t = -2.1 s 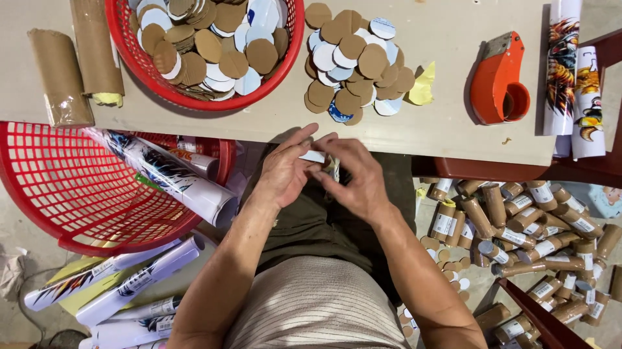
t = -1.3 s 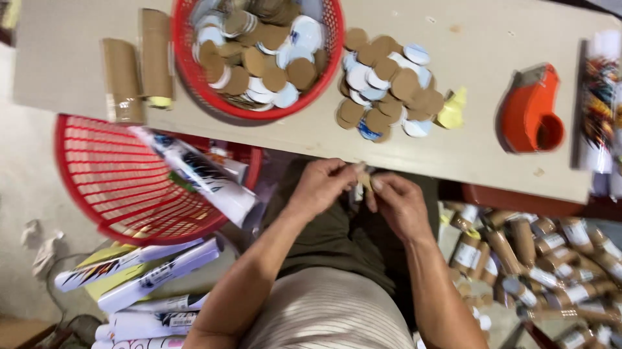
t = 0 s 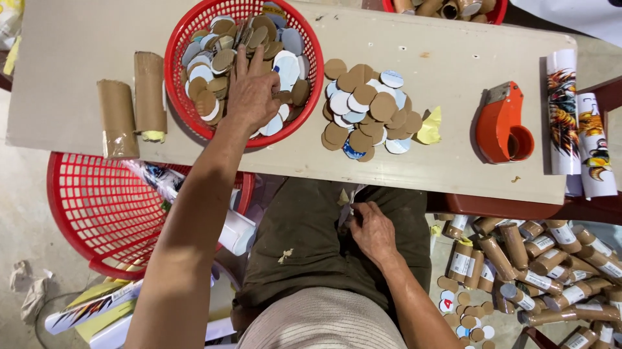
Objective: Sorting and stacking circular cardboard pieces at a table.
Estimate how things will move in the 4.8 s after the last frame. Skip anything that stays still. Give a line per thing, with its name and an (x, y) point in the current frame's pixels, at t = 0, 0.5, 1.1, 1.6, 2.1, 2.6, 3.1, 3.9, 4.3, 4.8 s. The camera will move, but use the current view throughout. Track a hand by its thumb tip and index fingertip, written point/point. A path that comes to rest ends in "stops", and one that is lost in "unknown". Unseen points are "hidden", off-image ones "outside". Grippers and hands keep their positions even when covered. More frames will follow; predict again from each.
small stack of cardboard discs: hidden hidden (317, 158) (311, 156) (329, 171) (320, 176) (337, 166) (337, 156) (344, 158) (355, 153)
pale disc with dark blue mark: hidden hidden hidden hidden hidden (373, 113) (367, 99) stops
pale blue cardboard disc: hidden hidden (335, 171) (362, 150) (364, 96) (364, 96) hidden hidden hidden hidden
brown cardboard disc: hidden hidden hidden hidden hidden hidden hidden hidden (403, 116) (420, 107)
left hand: (278, 101)/(272, 94) (289, 92)/(283, 60) (318, 159)/(314, 139) (309, 158)/(314, 152) (322, 160)/(332, 157) (314, 166)/(323, 162) (336, 156)/(347, 148) (344, 141)/(341, 139) (344, 141)/(351, 144) (354, 141)/(356, 142)
right hand: (354, 220)/(355, 207) (354, 214)/(358, 205) (345, 185)/(340, 173) (375, 147)/(366, 159) (351, 162)/(351, 156) (384, 119)/(378, 129) (354, 154)/(350, 158) (388, 128)/(382, 133) (409, 126)/(395, 139) (367, 158)/(368, 164)

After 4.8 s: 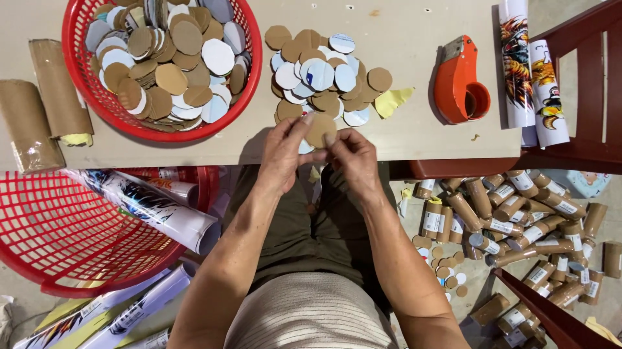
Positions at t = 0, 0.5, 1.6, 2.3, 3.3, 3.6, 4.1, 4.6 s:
thick stack of cardboard discs: hidden hidden hidden (138, 17) (319, 134) (305, 129) (299, 121) (310, 134)
pale blue printed disc: hidden (313, 136) (388, 82) stops
left hand: (308, 123)/(312, 123) (306, 128)/(318, 119) (206, 57)/outside (138, 22)/outside (303, 113)/(312, 110) (293, 105)/(304, 102) (287, 97)/(305, 97) (305, 105)/(320, 109)
right hand: (324, 140)/(327, 146) (325, 135)/(322, 129) (350, 179)/(348, 168) (335, 186)/(332, 175) (337, 120)/(322, 104) (361, 103)/(338, 88) (359, 69)/(367, 64) (329, 128)/(331, 124)

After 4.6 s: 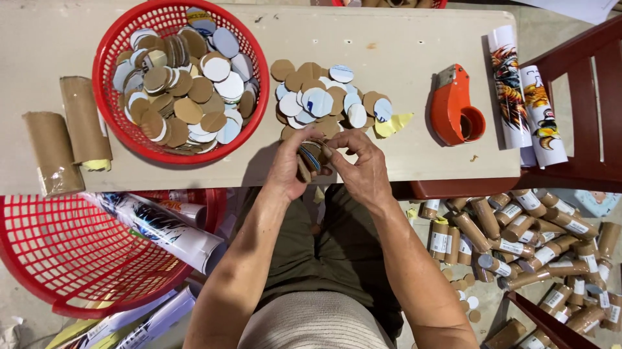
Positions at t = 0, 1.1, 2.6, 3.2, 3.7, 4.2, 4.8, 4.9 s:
thick stack of cardboard discs: (311, 158) (317, 142) (315, 131) (318, 139) (325, 135) (307, 118) hidden hidden
left hand: (306, 131)/(320, 135) (308, 130)/(322, 122) (316, 121)/(312, 121) (321, 125)/(328, 127) (324, 122)/(329, 115) (300, 95)/(299, 85) (293, 101)/(274, 75) (263, 99)/(231, 67)
right hand: (328, 152)/(330, 148) (318, 145)/(332, 126) (355, 94)/(363, 103) (349, 113)/(346, 125) (357, 105)/(347, 118) (369, 108)/(368, 112) (370, 107)/(368, 116) (368, 100)/(368, 104)

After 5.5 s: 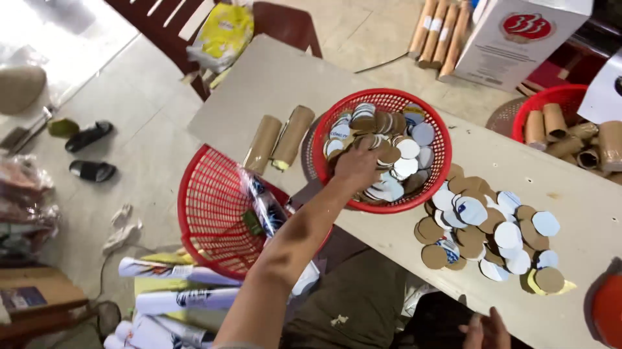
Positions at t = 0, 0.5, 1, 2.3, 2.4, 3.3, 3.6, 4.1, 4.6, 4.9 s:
handful of brown and white discs: hidden (370, 140) (452, 217) (464, 227) (459, 226) (465, 251) (467, 248) (474, 248) (475, 262) (463, 267)
white disc with black lettering: hidden hidden (435, 243) (493, 234) stops
bright blue cardboard disc: hidden hidden hidden (488, 229) (482, 230) (508, 253) (534, 254) (547, 251) stops
left hand: (375, 172)/(386, 148) (379, 158)/(381, 138) (453, 206)/(460, 194) (471, 230)/(470, 214) (468, 227)/(468, 209) (475, 247)/(473, 237) (474, 245)/(471, 234) (484, 247)/(481, 235) (483, 252)/(481, 249) (468, 262)/(469, 242)
right hand: (479, 319)/(496, 311) (469, 324)/(477, 313) (504, 236)/(516, 217) (483, 254)/(480, 263) (506, 257)/(497, 264) (509, 251)/(505, 256) (539, 254)/(530, 258) (501, 256)/(494, 262) (492, 263)/(485, 271) (530, 264)/(535, 263)

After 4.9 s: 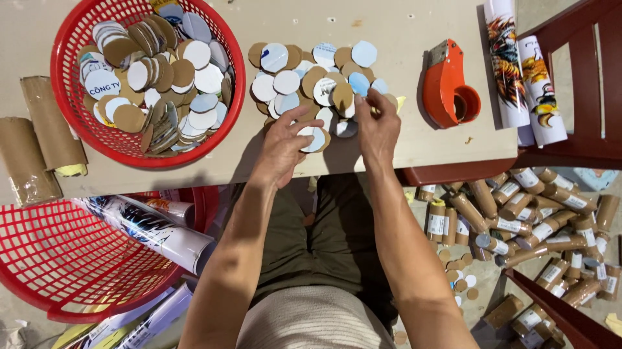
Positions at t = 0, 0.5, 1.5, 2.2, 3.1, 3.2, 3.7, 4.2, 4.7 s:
handful of brown and white discs: (311, 138) (322, 133) hidden hidden hidden hidden hidden hidden hidden
handful of mixed cardboard discs: hidden hidden hidden (144, 73) (237, 120) (238, 125) (298, 138) (290, 135) (297, 141)
white disc with red 50: hidden hidden hidden hidden (257, 137) (255, 146) (298, 162) (293, 162) (302, 163)
pale blue cardboard disc: hidden hidden hidden hidden (247, 114) (249, 119) (314, 132) (341, 102) (335, 77)
brown cardboard disc: hidden hidden hidden hidden (310, 141) (329, 122) (332, 87) (332, 87) hidden
left hand: (309, 132)/(307, 109) (318, 131)/(299, 107) (183, 90)/(146, 65) (159, 84)/(148, 69) (240, 113)/(241, 105) (240, 118)/(243, 109) (303, 131)/(303, 132) (288, 129)/(297, 129) (300, 130)/(307, 135)
right hand: (356, 98)/(363, 93) (333, 125)/(332, 131) (351, 112)/(369, 98) (341, 163)/(351, 144) (307, 134)/(306, 140) (332, 113)/(327, 124) (316, 136)/(317, 133) (346, 107)/(336, 118) (319, 128)/(320, 138)

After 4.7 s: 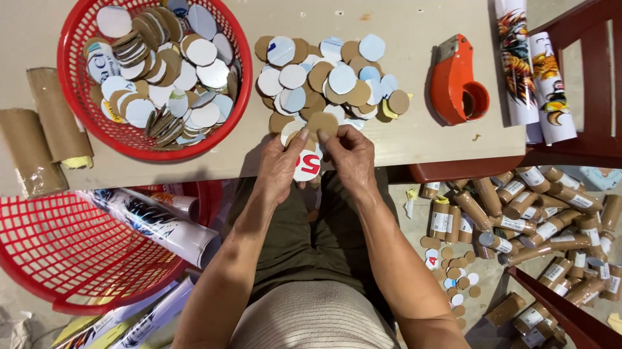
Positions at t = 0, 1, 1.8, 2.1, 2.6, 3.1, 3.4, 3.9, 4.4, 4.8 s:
handful of mixed cardboard discs: (302, 143) (302, 160) (305, 158) (302, 161) (296, 165) (289, 164) (288, 156) hidden hidden hidden
white disc with red 50: (307, 166) (298, 174) (301, 174) (299, 177) (298, 170) (297, 139) (313, 98) (292, 58) stops
brown cardboard disc: hidden hidden (310, 134) (330, 101) (284, 68) hidden hidden hidden hidden hidden
left hand: (306, 132)/(312, 137) (299, 142)/(306, 147) (302, 138)/(309, 154) (298, 142)/(304, 151) (289, 134)/(299, 149) (292, 142)/(296, 145) (283, 148)/(289, 138) (269, 132)/(261, 114) (211, 98)/(199, 35) (204, 84)/(179, 43)
right hand: (325, 130)/(326, 140) (346, 97)/(340, 101) (313, 143)/(315, 151) (337, 104)/(327, 121) (311, 124)/(310, 137) (307, 142)/(306, 148) (319, 112)/(315, 122) (302, 121)/(306, 135) (320, 162)/(330, 144) (335, 191)/(340, 173)

